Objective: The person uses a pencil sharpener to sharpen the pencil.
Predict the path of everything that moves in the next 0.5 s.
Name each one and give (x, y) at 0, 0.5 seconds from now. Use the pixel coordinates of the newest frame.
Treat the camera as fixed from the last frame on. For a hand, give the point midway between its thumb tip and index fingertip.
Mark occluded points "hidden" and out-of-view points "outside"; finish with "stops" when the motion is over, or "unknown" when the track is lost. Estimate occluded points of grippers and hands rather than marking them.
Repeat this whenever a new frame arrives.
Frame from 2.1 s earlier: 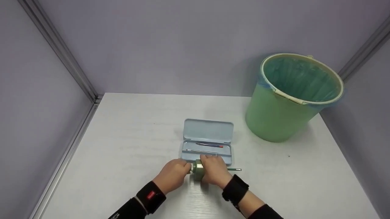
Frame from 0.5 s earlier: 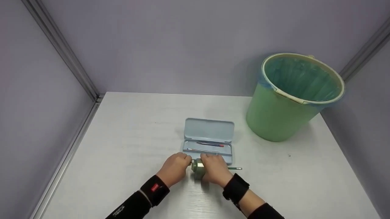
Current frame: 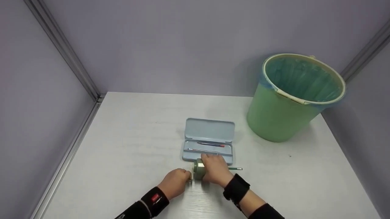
left hand: (188, 177) (189, 163)

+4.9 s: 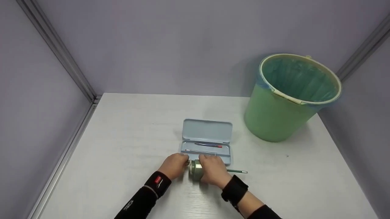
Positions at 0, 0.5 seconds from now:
left hand: (186, 162) (187, 177)

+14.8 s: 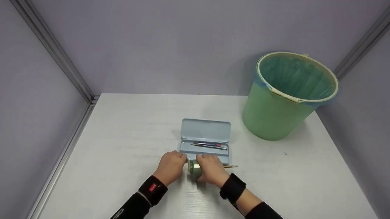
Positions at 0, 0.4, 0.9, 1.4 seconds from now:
left hand: (184, 159) (186, 173) (184, 175) (184, 157)

